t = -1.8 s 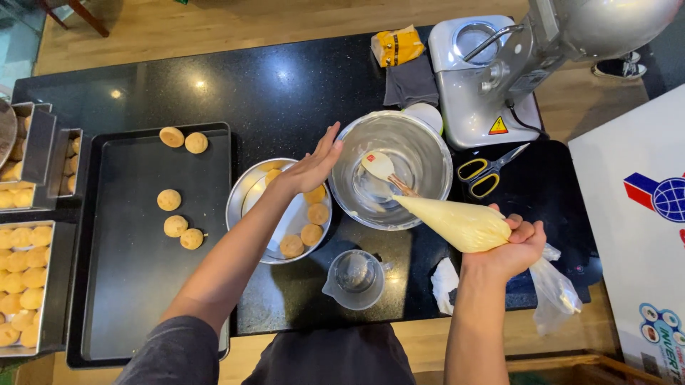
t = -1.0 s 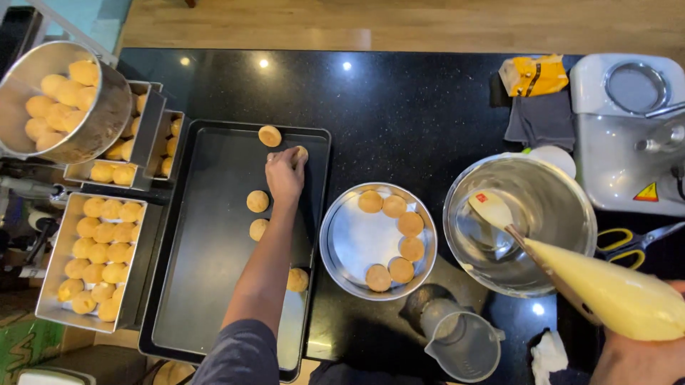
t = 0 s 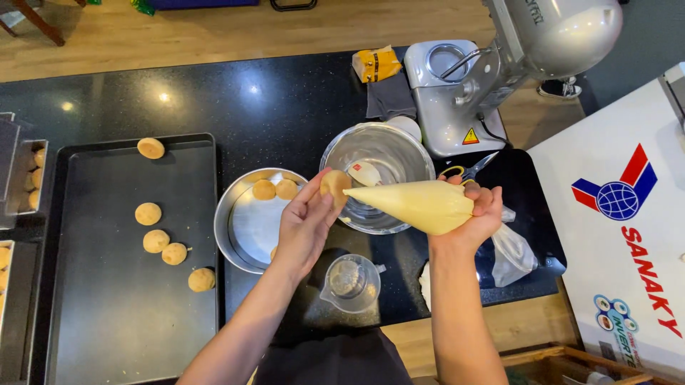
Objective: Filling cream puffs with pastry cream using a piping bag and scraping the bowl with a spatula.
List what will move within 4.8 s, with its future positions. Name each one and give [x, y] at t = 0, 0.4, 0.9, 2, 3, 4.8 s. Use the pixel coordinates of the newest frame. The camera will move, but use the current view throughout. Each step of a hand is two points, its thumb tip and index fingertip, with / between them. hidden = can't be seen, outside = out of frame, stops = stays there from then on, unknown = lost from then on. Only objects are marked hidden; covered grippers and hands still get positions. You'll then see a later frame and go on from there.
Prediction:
piping bag of pastry cream: [423, 204] [428, 211] [425, 211] [417, 211] [414, 208] [445, 220]
golden cream puff: [336, 186] [347, 201] [350, 204] [345, 203] [319, 203] [244, 201]
left hand: [325, 194]/[330, 171] [344, 210]/[342, 183] [346, 212]/[344, 187] [343, 211]/[342, 190] [307, 202]/[318, 198] [176, 168]/[158, 154]
right hand: [499, 188]/[478, 215] [510, 180]/[486, 213] [501, 177]/[482, 209] [483, 181]/[467, 207] [474, 195]/[463, 210] [500, 211]/[499, 222]

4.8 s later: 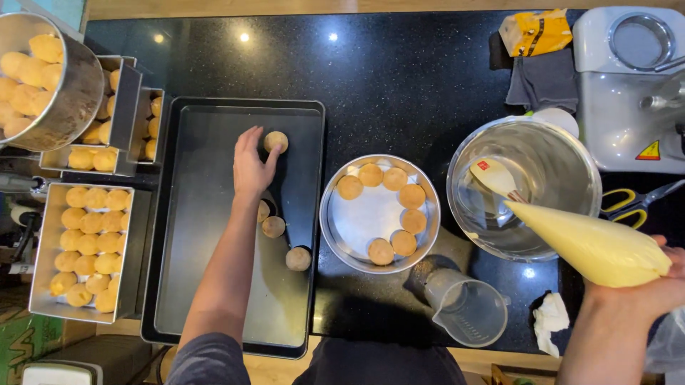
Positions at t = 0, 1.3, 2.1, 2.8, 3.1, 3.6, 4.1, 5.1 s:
piping bag of pastry cream: [599, 247] [598, 253] [601, 265] [594, 266] [598, 266] [579, 248] [596, 250] [589, 253]
golden cream puff: [276, 142] [557, 268] [517, 248] [510, 242] [507, 240] [492, 229] [432, 209] [365, 208]
left hand: [278, 145]/[260, 128] [514, 254]/[516, 222] [505, 251]/[499, 220] [510, 254]/[501, 220] [510, 253]/[501, 219] [500, 248]/[492, 218] [441, 217]/[439, 208] [350, 228]/[348, 215]
right hand: outside outside outside outside outside outside/[663, 264] outside/[679, 275] outside/[672, 276]

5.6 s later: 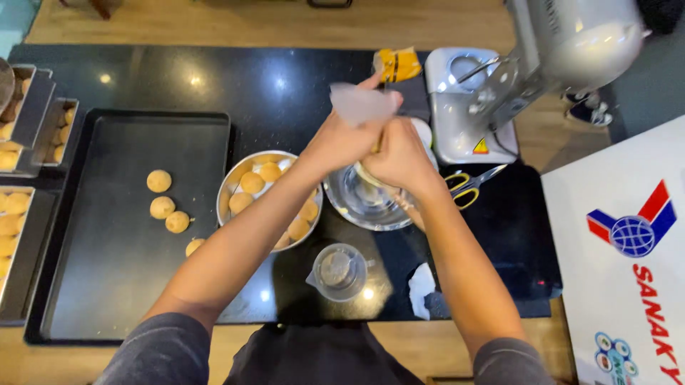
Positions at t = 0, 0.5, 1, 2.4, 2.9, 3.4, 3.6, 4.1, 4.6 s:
piping bag of pastry cream: [369, 160] [417, 137] [430, 176] [453, 199] [448, 204] [433, 203] [425, 203] [405, 203] [413, 205]
golden cream puff: [195, 247] [195, 247] [195, 247] [195, 247] [188, 249] [192, 252] [193, 239] [325, 191] [333, 195]
left hand: [398, 122]/[392, 91] [441, 127]/[454, 110] [409, 181]/[417, 147] [181, 222]/[163, 216] [189, 259]/[187, 238] [196, 254]/[191, 252] [194, 239]/[190, 243] [312, 188]/[325, 175] [334, 208]/[332, 177]
right hand: [367, 149]/[377, 146] [401, 135]/[408, 113] [470, 164]/[439, 152] [488, 195]/[479, 202] [484, 196]/[477, 199] [476, 192]/[465, 192] [470, 195]/[454, 194] [470, 192]/[446, 210] [493, 185]/[461, 205]

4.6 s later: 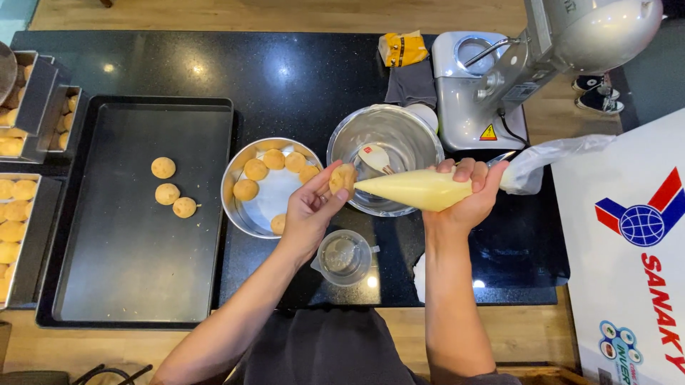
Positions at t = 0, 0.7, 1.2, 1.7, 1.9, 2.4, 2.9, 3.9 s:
piping bag of pastry cream: [425, 189] [422, 192] [422, 192] [421, 194] [421, 194] [418, 193] [426, 194] [438, 206]
golden cream puff: [342, 180] [345, 183] [346, 182] [347, 183] [348, 183] [348, 182] [343, 177] [255, 209]
left hand: [344, 193]/[341, 161] [349, 196]/[344, 165] [349, 195]/[345, 165] [350, 195]/[345, 166] [350, 196]/[346, 167] [352, 197]/[346, 167] [339, 185]/[340, 166] [211, 203]/[202, 186]
right hand: [509, 168]/[475, 189] [503, 170]/[471, 191] [499, 171]/[467, 191] [496, 169]/[467, 190] [496, 169]/[466, 193] [489, 179]/[466, 192] [499, 191]/[472, 202] [511, 206]/[484, 217]

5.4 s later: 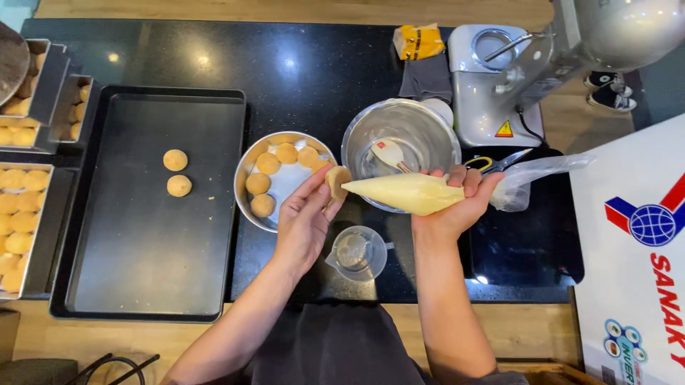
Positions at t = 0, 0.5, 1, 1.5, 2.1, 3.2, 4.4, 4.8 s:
piping bag of pastry cream: [414, 194] [430, 198] [428, 196] [430, 195] [429, 195] [438, 192] [458, 208] [420, 183]
golden cream puff: [338, 182] [354, 187] [357, 185] [359, 184] [359, 182] [330, 172] [289, 170] [289, 170]
golden cream puff: [174, 159] [174, 159] [174, 159] [174, 159] [174, 159] [174, 159] [178, 153] [258, 145]
left hand: [324, 189]/[330, 167] [353, 201]/[350, 173] [355, 198]/[353, 172] [356, 197]/[354, 171] [357, 195]/[356, 170] [326, 176]/[329, 169] [181, 154]/[172, 146] [256, 148]/[255, 138]
right hand: [507, 177]/[468, 191] [527, 173]/[484, 197] [522, 172]/[483, 194] [522, 175]/[482, 195] [519, 168]/[482, 192] [525, 187]/[492, 199] [535, 206]/[501, 219] [497, 173]/[464, 178]

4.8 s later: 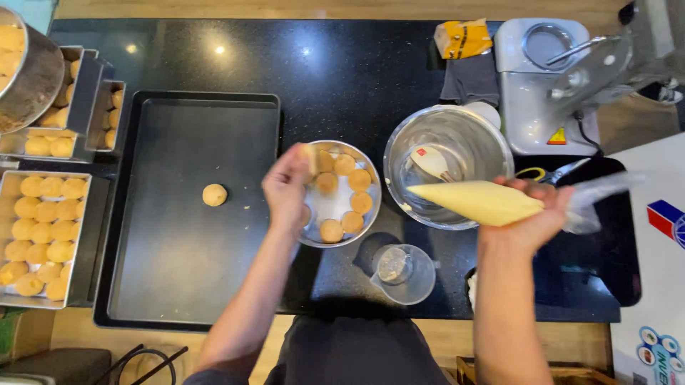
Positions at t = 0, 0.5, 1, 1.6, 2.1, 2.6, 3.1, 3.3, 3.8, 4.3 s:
piping bag of pastry cream: [484, 201] [496, 209] [505, 219] [501, 219] [500, 219] [498, 215] [526, 223] [520, 225] [505, 226] [522, 220]
golden cream puff: [309, 160] [436, 206] [446, 211] [439, 212] [437, 209] [433, 208] [369, 186] [335, 197] [344, 201] [344, 201]
left hand: [304, 160]/[301, 149] [403, 195]/[418, 174] [419, 204]/[431, 188] [420, 206]/[430, 187] [418, 204]/[428, 186] [424, 205]/[424, 191] [367, 191]/[361, 177] [341, 200]/[316, 184] [257, 189]/[242, 182] [219, 192]/[210, 184]
right hand: [579, 196]/[540, 201] [607, 201]/[564, 215] [633, 200]/[575, 223] [623, 193]/[572, 221] [619, 191]/[570, 221] [597, 200]/[560, 219] [624, 227]/[586, 237] [615, 227]/[581, 240] [589, 225]/[559, 235] [596, 223]/[571, 218]

